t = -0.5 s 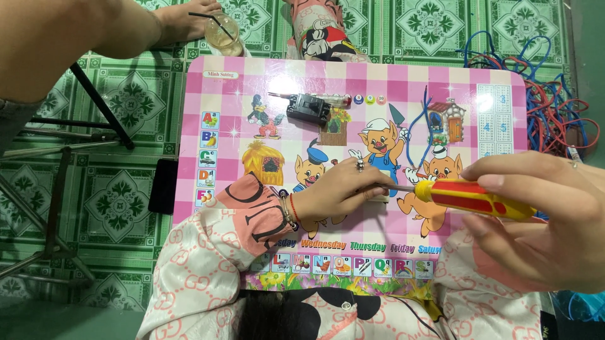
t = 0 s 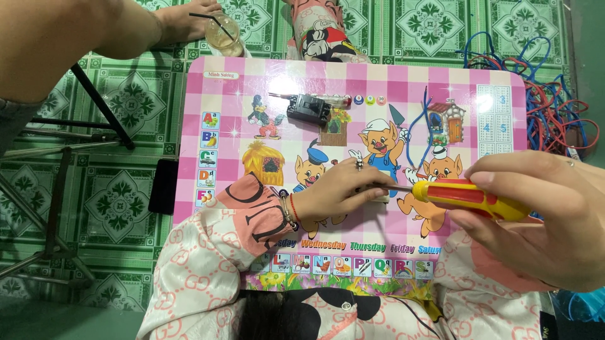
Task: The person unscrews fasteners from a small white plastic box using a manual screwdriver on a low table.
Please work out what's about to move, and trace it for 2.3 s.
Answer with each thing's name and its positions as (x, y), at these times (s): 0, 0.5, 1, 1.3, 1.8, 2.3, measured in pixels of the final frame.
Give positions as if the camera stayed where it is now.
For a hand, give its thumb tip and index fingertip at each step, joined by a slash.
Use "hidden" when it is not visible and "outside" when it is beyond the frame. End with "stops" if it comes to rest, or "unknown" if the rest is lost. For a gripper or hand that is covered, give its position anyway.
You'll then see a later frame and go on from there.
right hand: (459, 221)/(480, 175) (447, 241)/(469, 168) (453, 211)/(474, 161) (450, 215)/(464, 160) (444, 236)/(461, 162) (442, 230)/(456, 173)

